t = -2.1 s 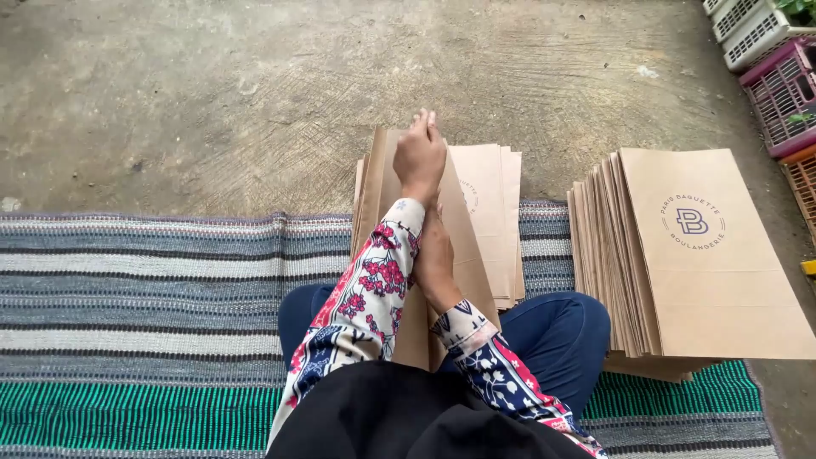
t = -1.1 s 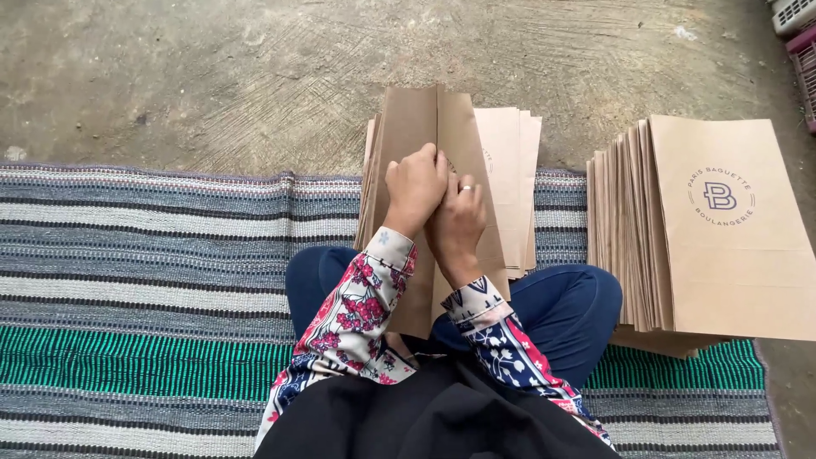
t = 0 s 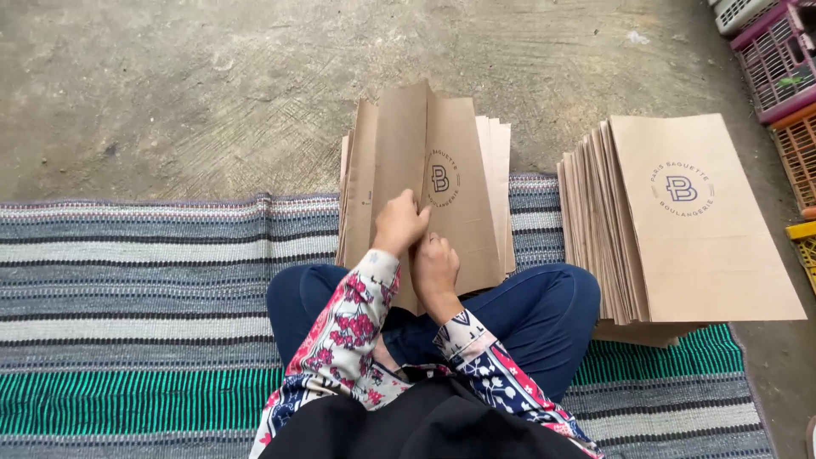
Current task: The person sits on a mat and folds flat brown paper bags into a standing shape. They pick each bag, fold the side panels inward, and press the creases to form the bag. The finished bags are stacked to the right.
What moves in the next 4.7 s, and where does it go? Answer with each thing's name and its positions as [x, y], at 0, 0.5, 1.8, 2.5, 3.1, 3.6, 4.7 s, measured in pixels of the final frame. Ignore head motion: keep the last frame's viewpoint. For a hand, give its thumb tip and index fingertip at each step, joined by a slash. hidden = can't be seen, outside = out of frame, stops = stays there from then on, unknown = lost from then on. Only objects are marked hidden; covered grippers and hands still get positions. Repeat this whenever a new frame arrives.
brown paper bag with blue logo: [436, 191] [431, 188] [431, 185] [418, 190] [426, 185] [433, 180] [430, 180]
left hand: [432, 210]/[414, 210] [420, 214]/[412, 223] [398, 231]/[377, 224] [397, 242]/[377, 218] [399, 243]/[384, 217] [414, 266]/[403, 230] [421, 265]/[405, 231]
right hand: [418, 243]/[422, 248] [418, 252]/[424, 254] [415, 266]/[426, 280] [417, 273]/[414, 244] [408, 284]/[408, 252] [394, 160]/[447, 129] [401, 152]/[417, 114]

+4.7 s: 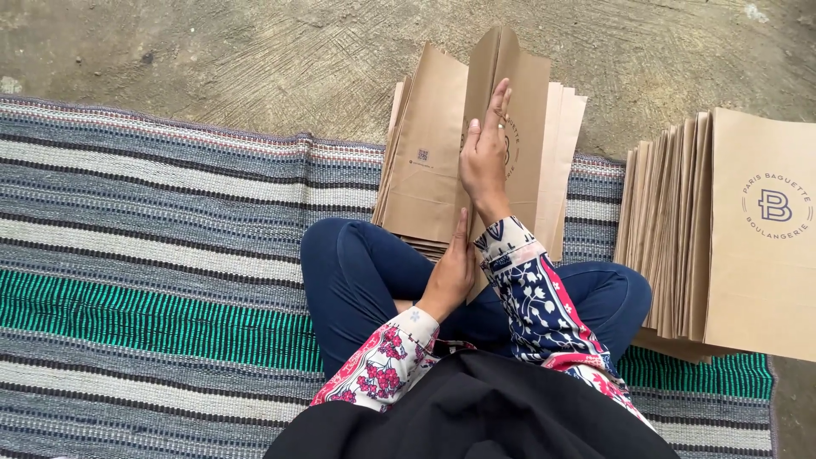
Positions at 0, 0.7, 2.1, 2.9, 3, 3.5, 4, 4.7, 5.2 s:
brown paper bag with blue logo: [505, 159] [489, 162] [484, 179] [484, 175] stops
left hand: [474, 248]/[463, 210] [437, 226]/[437, 189] [428, 238]/[421, 208] [463, 232]/[451, 203] [464, 231]/[451, 203] [463, 234]/[446, 204] [463, 232]/[450, 205] [464, 244]/[450, 209] [458, 252]/[451, 214]
right hand: [477, 121]/[508, 81] [444, 120]/[456, 84] [436, 129]/[441, 103] [434, 129]/[442, 100] [433, 128]/[441, 100] [431, 103]/[442, 79] [427, 107]/[442, 81] [428, 116]/[444, 91] [429, 156]/[435, 133]

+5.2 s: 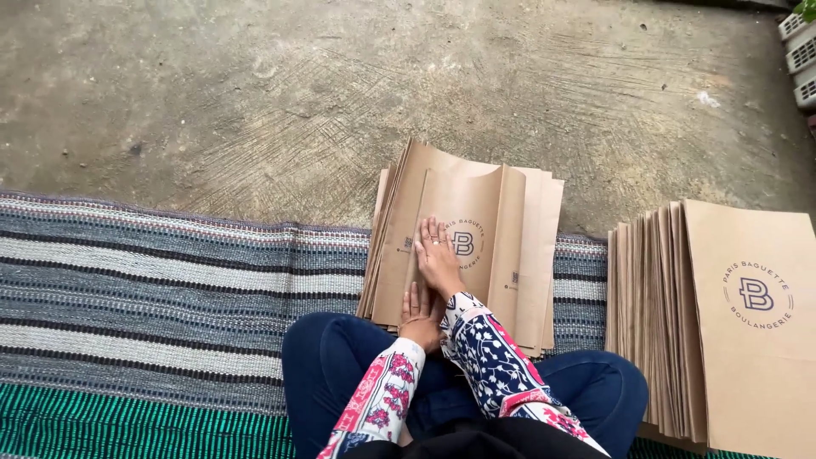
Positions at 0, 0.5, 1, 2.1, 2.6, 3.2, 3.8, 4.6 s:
left hand: [450, 338]/[441, 297] [441, 319]/[418, 289] [441, 321]/[418, 290] [425, 345]/[412, 322] [424, 347]/[415, 316] [429, 351]/[431, 313] [432, 360]/[430, 316] [433, 359]/[429, 314]
right hand: [416, 242]/[422, 219] [417, 227]/[425, 201] [413, 254]/[417, 228] [400, 301]/[412, 258] [418, 327]/[408, 269] [410, 273]/[414, 246] [407, 232]/[415, 207] [413, 188]/[421, 167]

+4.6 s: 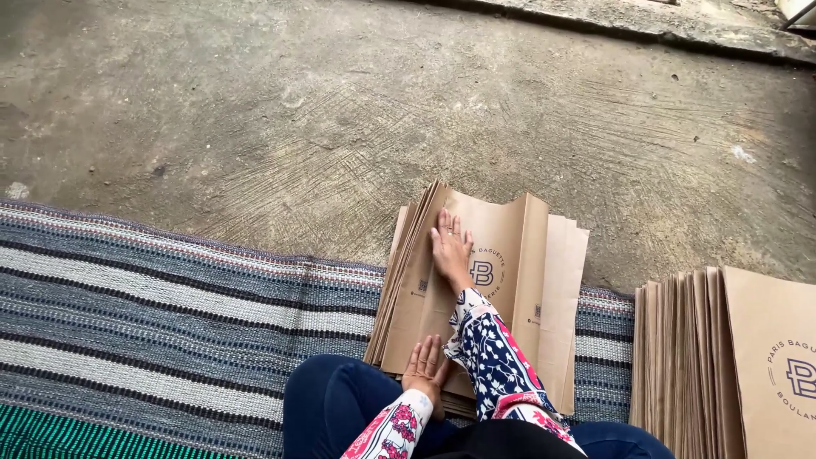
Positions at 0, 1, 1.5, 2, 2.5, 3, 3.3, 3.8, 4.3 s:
brown paper bag with blue logo: [485, 293] [486, 299] [481, 294] [483, 302] [484, 323] [498, 326] [495, 327] [504, 332] [501, 339]
left hand: [442, 412]/[440, 361] [448, 388]/[440, 358] [441, 409]/[456, 353] [440, 367]/[439, 340] [486, 380]/[471, 349] [483, 420]/[471, 382] [480, 420]/[461, 384] [485, 425]/[464, 388] [480, 434]/[452, 381]
right hand: [433, 229]/[443, 207] [409, 285]/[437, 258] [545, 389]/[533, 363] [525, 365]/[536, 358] [509, 396]/[522, 375] [525, 398]/[516, 375] [513, 411]/[530, 379] [513, 421]/[528, 389] [510, 431]/[529, 394]

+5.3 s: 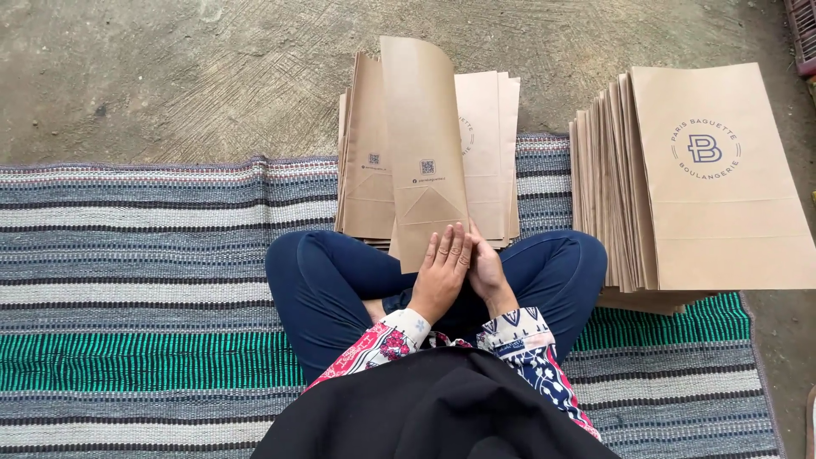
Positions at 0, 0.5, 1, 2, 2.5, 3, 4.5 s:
brown paper bag with blue logo: [426, 158] [444, 162] [447, 164] [454, 168] stops
right hand: [468, 238]/[468, 216] [476, 198]/[487, 181] [477, 203]/[480, 193] [480, 180]/[479, 172] [490, 151]/[491, 142] [487, 153]/[482, 145] [500, 102]/[500, 92]

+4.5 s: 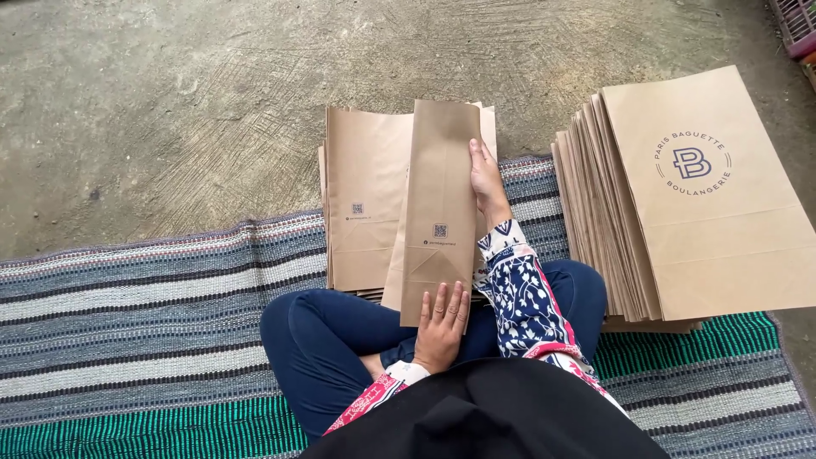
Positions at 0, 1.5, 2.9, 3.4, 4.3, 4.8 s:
left hand: [459, 316]/[470, 292] [461, 315]/[473, 293] [463, 319]/[478, 297] [463, 316]/[477, 293] [437, 264]/[412, 242] [437, 265]/[431, 228]
right hand: [472, 139]/[472, 127] [487, 108]/[476, 113] [485, 203]/[477, 200] [476, 235]/[466, 235] [460, 225]/[452, 226] [447, 234]/[451, 221]

